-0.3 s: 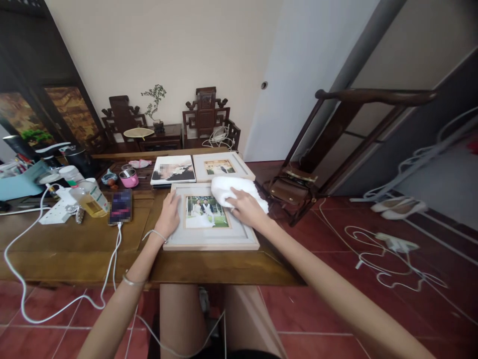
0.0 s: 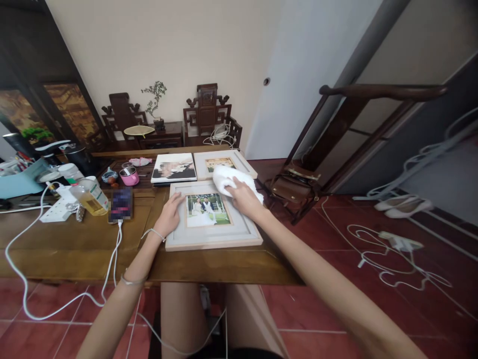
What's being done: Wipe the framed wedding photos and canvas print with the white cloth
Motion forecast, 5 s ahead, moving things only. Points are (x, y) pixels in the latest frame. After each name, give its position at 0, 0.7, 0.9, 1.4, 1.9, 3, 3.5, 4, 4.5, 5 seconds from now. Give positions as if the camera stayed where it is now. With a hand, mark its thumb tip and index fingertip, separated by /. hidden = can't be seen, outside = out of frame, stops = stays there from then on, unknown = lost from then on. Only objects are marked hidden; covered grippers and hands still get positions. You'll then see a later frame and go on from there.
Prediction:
white cloth: (236, 184) (235, 191) (245, 215) (232, 190) (241, 218) (236, 197) (245, 233) (227, 186) (225, 217) (224, 218)
right hand: (237, 197)/(224, 190) (230, 205)/(218, 202) (243, 233)/(224, 229) (228, 202)/(215, 196) (240, 238)/(220, 233) (232, 210)/(218, 199) (243, 252)/(218, 248) (222, 200)/(208, 195) (223, 234)/(203, 229) (223, 234)/(202, 233)

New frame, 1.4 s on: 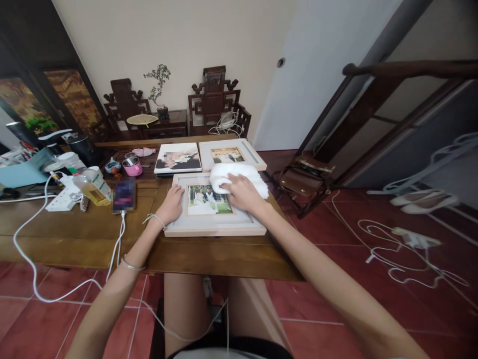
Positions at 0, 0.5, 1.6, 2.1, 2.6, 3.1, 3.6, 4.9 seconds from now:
white cloth: (238, 182) (248, 211) (243, 188) (251, 226) (234, 177) (230, 210) (230, 210) (213, 186)
left hand: (177, 203)/(186, 190) (179, 201)/(186, 188) (176, 204)/(187, 191) (177, 203)/(187, 190) (177, 204)/(187, 191) (177, 204)/(188, 190) (178, 203)/(187, 189) (184, 192)/(184, 180)
right hand: (234, 194)/(220, 187) (246, 232)/(225, 226) (238, 202)/(223, 190) (249, 246)/(222, 241) (227, 192)/(212, 186) (228, 227)/(207, 221) (228, 227)/(206, 225) (203, 201)/(189, 198)

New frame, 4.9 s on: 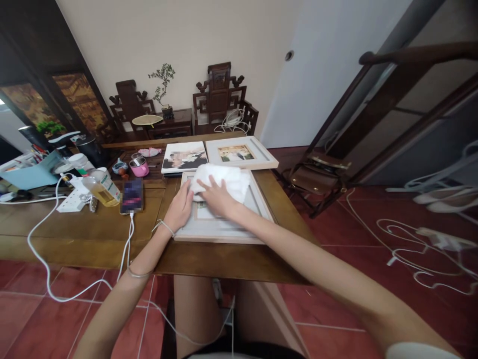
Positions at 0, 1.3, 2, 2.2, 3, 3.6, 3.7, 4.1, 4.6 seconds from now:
white cloth: (222, 184) (219, 175) (286, 221) (265, 188) (259, 199) (269, 233) (261, 217) (246, 182) (249, 191)
left hand: (192, 191)/(192, 180) (186, 205)/(199, 192) stops
right hand: (212, 201)/(197, 198) (213, 187)/(201, 187) (289, 239)/(257, 235) (260, 201)/(242, 195) (253, 213)/(233, 205) (271, 256)/(238, 250) (265, 237)/(234, 231) (246, 198)/(227, 195) (245, 208)/(226, 199)

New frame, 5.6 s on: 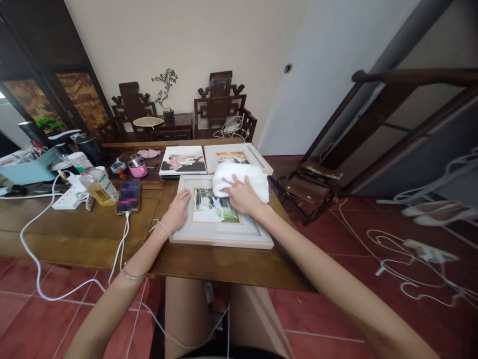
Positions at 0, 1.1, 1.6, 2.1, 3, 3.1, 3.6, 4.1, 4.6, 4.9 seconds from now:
white cloth: (240, 183) (246, 230) (236, 179) (232, 222) (263, 216) (274, 214) (206, 181) (260, 191) (266, 203) (252, 179)
right hand: (235, 199)/(221, 192) (242, 252)/(218, 246) (229, 195)/(214, 189) (235, 244)/(210, 238) (264, 239)/(241, 242) (272, 232)/(249, 233) (206, 192)/(192, 190) (266, 205)/(243, 203) (264, 219)/(241, 211) (245, 191)/(233, 185)

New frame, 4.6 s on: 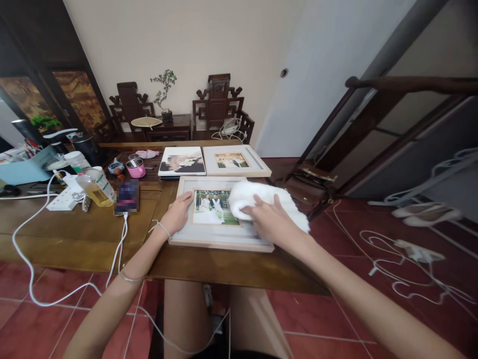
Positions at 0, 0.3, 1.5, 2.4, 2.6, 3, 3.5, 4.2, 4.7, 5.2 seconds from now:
white cloth: (265, 204) (251, 181) (259, 228) (250, 232) (237, 218) (230, 183) (232, 230) (228, 228) (218, 180) (224, 218)
left hand: (183, 209)/(196, 197) (182, 208)/(194, 195) (183, 207)/(194, 195) (183, 207)/(194, 195) (183, 208)/(194, 195) (182, 208)/(194, 195) (183, 208)/(194, 196) (183, 208)/(194, 195) (188, 199)/(192, 189) (189, 198)/(190, 189)
right hand: (263, 220)/(240, 212) (244, 192)/(232, 186) (255, 249)/(231, 247) (255, 257)/(225, 255) (239, 240)/(214, 231) (227, 200)/(210, 195) (243, 254)/(213, 250) (237, 251)/(208, 252) (223, 197)/(202, 192) (229, 237)/(206, 241)

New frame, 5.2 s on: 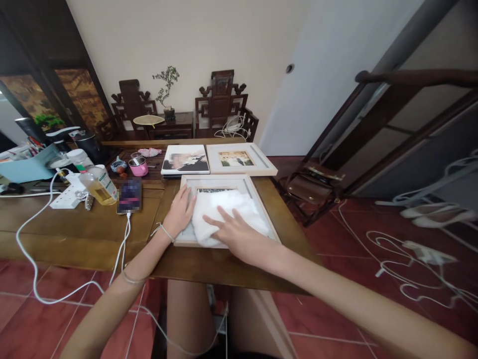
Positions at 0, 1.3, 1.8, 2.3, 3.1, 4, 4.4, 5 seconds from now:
white cloth: (229, 217) (259, 183) (279, 224) (258, 185) (256, 182) (249, 197) (247, 197) (245, 203)
left hand: (193, 197)/(194, 188) (187, 206)/(198, 197) (187, 207)/(198, 195) stops
right hand: (234, 237)/(210, 240) (265, 196)/(243, 195) (286, 244)/(253, 236) (250, 197)/(238, 192) (248, 197)/(235, 189) (243, 210)/(226, 201) (242, 212)/(225, 208) (240, 222)/(221, 212)

